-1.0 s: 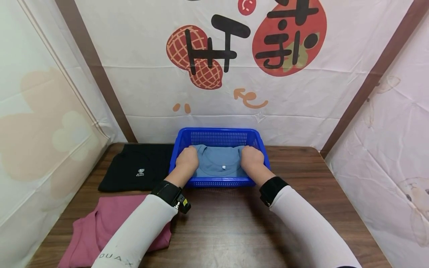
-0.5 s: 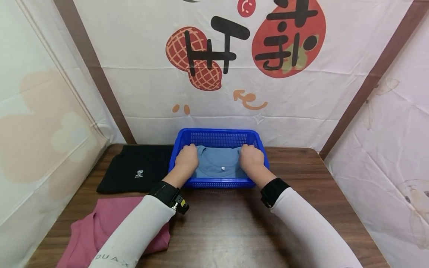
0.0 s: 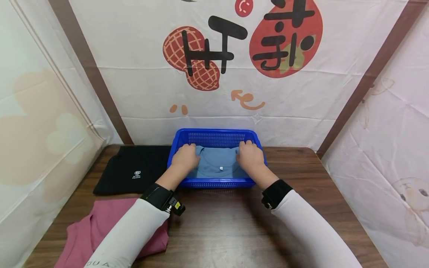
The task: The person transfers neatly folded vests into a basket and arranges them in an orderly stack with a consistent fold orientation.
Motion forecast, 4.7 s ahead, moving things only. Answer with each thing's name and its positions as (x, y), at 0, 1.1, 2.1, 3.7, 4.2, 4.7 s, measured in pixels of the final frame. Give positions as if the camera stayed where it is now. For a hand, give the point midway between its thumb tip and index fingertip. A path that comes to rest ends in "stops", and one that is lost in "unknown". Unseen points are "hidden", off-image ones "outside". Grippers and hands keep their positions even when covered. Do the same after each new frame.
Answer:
pink folded vest: (110, 226) (110, 226) (110, 226) (124, 230) stops
left hand: (188, 151) (193, 158) (177, 168) unknown
right hand: (231, 151) (219, 157) (197, 179) (143, 232) (146, 235) (152, 234)

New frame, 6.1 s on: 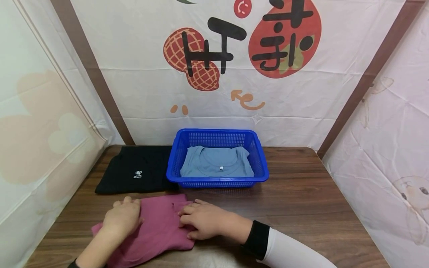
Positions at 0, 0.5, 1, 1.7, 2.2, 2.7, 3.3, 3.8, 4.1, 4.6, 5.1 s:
pink folded vest: (147, 229) (157, 228) (167, 227) (177, 226) (187, 224) (196, 223) (204, 221) (213, 218) (217, 217) stops
left hand: (133, 211) (143, 210) (151, 211) (160, 209) (167, 208) (176, 206) (184, 205) (194, 205) (198, 206) (197, 206) (183, 201)
right hand: (175, 232) (185, 231) (194, 229) (203, 228) (211, 226) (219, 225) (228, 225) (236, 224) (241, 224) (243, 222) (238, 217)

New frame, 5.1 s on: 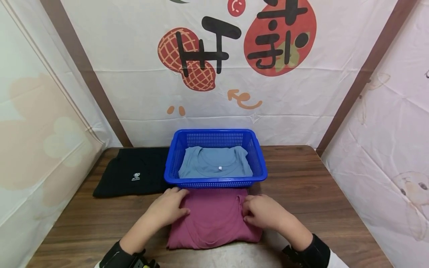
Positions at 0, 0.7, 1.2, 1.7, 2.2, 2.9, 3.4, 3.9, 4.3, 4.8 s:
left hand: (181, 202) (174, 209) (174, 214) (177, 214) (179, 214) (176, 212) (176, 209) (176, 208) (175, 207) (175, 203)
right hand: (237, 218) (242, 209) (240, 211) (236, 212) (236, 212) (237, 207) (239, 206) (242, 205) (244, 204) (245, 200)

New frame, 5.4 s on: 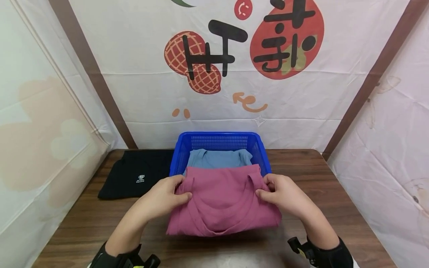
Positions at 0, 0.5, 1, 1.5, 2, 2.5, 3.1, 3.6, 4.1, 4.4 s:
pink folded vest: (223, 200) (222, 191) (222, 183) (222, 177) (223, 171) (222, 165) (221, 159) stops
left hand: (182, 192) (182, 183) (184, 175) (185, 168) (186, 162) (185, 156) (184, 149) stops
right hand: (252, 193) (249, 185) (249, 177) (247, 171) (245, 164) (243, 159) (240, 153) stops

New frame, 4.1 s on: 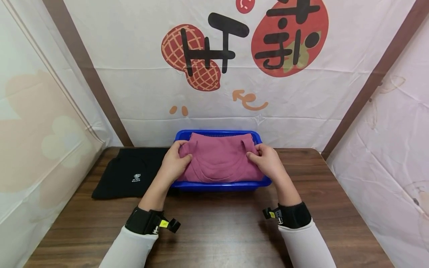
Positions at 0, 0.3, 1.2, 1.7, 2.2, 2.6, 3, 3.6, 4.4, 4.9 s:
right hand: (241, 154) (240, 151) (236, 153) (235, 154) (234, 156) (234, 157) stops

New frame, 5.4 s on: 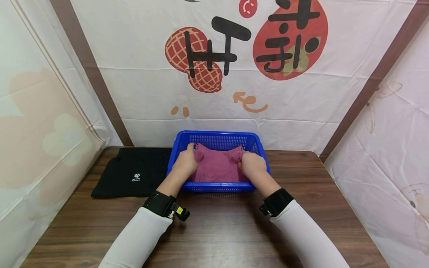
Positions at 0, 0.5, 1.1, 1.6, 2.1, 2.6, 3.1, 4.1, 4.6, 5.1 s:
left hand: (185, 151) (185, 153) (186, 153) (187, 153) (192, 150) (190, 153) (168, 150) (115, 179) (116, 181) unknown
right hand: (232, 162) (233, 163) (233, 162) (233, 159) (232, 153) (222, 155) (200, 169) (148, 210) (141, 203) (143, 202)

